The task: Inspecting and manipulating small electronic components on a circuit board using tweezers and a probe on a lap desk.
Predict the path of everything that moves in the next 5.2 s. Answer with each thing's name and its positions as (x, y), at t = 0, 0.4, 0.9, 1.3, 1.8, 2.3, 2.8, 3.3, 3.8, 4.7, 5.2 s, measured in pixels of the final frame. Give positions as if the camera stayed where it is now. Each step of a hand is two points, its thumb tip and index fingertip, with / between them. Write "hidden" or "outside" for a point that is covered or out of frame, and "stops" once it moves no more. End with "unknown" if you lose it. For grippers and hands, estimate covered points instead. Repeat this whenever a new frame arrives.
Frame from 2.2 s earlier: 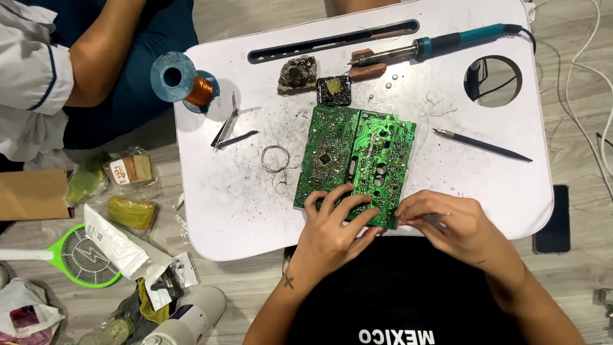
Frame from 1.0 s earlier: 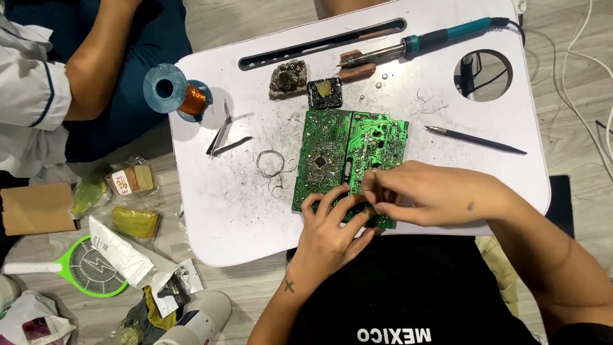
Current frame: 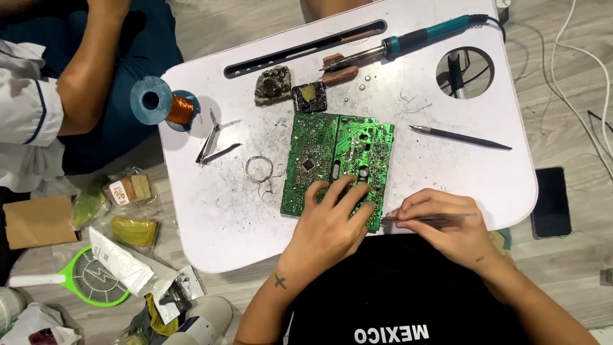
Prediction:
metal tweezers: (431, 218) (426, 226) (422, 227) (421, 227) (418, 226) (412, 230) (420, 244) (425, 241) (425, 241) (425, 234) (425, 229)
left hand: (362, 214)/(369, 206) (357, 221)/(366, 212) (359, 218)/(360, 214) (361, 214)/(356, 214) (358, 212)/(353, 214) stops
right hand: (401, 222)/(402, 221) (393, 227)/(386, 227) (391, 227)/(385, 225) (390, 226)/(384, 224) (390, 224)/(385, 222) (388, 231)/(384, 235) (387, 229)/(384, 233) (392, 228)/(388, 232) (391, 229)/(386, 232) (392, 225)/(387, 228) (393, 224)/(389, 227)

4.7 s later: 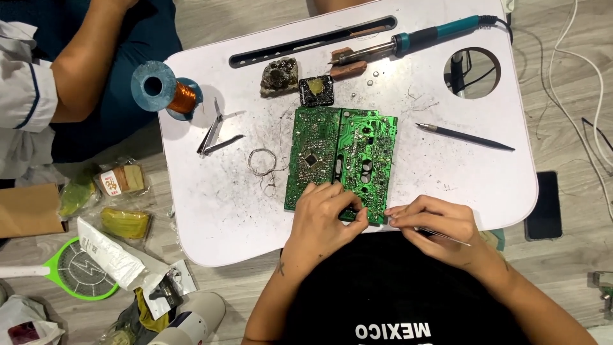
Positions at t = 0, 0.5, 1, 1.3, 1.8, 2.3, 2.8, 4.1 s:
metal tweezers: (431, 232) (431, 226) (426, 229) (422, 229) (420, 227) (428, 225) (429, 222) (411, 183)
left hand: (362, 210)/(354, 212) (362, 211)/(354, 212) (362, 210)/(355, 210) (362, 210)/(354, 211) (362, 206)/(355, 209) (364, 205)/(358, 206) (368, 202)/(358, 200) (369, 203)/(362, 199)
right hand: (397, 223)/(393, 225) (398, 221)/(394, 224) (397, 222)/(391, 224) (396, 222)/(389, 222) (395, 220)/(387, 222) (399, 222)/(393, 222) (401, 227)/(396, 221) (395, 212)/(389, 209)

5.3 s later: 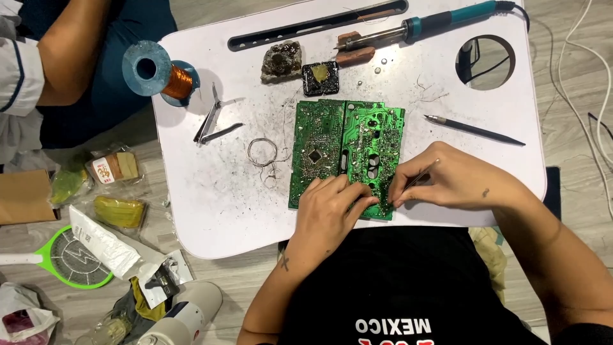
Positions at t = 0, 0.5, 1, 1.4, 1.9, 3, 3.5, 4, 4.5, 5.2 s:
metal tweezers: (417, 180) (417, 183) (410, 193) (394, 197) (391, 194) (443, 237) (442, 234) (442, 235) (437, 233) (426, 216)
right hand: (398, 210)/(394, 203) (402, 214)/(395, 205) (398, 217)/(393, 210) (393, 212)/(395, 208) (394, 210)/(394, 208) (408, 226)/(400, 223) (408, 223)/(401, 221) (416, 235)/(403, 226) (411, 235)/(399, 223) (408, 223)/(396, 217)

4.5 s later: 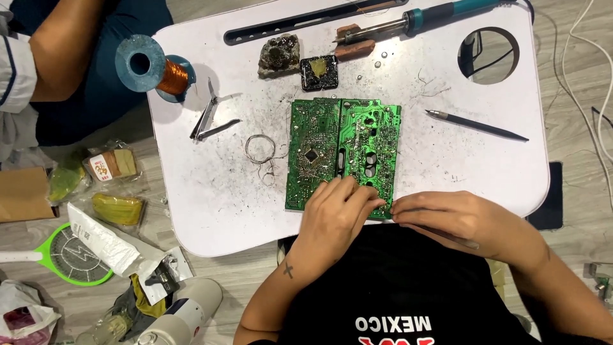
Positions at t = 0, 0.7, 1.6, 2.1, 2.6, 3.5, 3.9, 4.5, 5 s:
metal tweezers: (438, 232) (427, 214) (430, 228) (432, 222) (437, 227) (443, 221) (441, 223) (438, 229) (440, 211)
left hand: (379, 199)/(373, 196) (376, 197)/(369, 197) (373, 197)/(366, 196) (373, 198)/(366, 195) (372, 197)/(364, 196) (366, 199)/(360, 207) stops
right hand: (412, 233)/(399, 221) (409, 221)/(397, 216) (411, 230)/(399, 219) (409, 225)/(395, 216) (406, 225)/(399, 219) (407, 212)/(404, 215) (404, 218)/(400, 217) (403, 215)/(397, 217) (406, 206)/(403, 207)

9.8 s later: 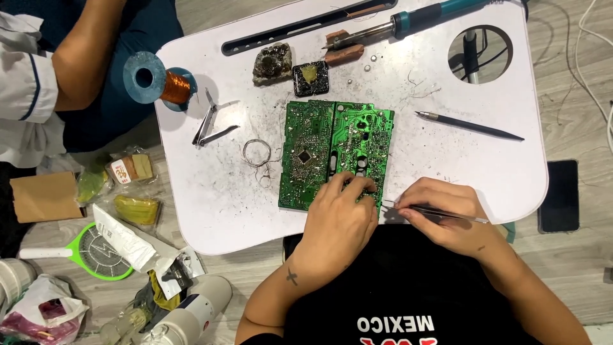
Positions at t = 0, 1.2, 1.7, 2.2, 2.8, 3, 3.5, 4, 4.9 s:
metal tweezers: (437, 212) (437, 211) (434, 213) (423, 223) (412, 213) stops
left hand: (371, 206)/(367, 207) (374, 217)/(370, 213) (381, 224)/(375, 208) (371, 229)/(360, 217) (364, 225)/(354, 215) stops
right hand: (401, 210)/(399, 210) (400, 209)/(399, 210) (397, 214)/(396, 210) (390, 229)/(386, 226) (380, 215)/(379, 218) stops

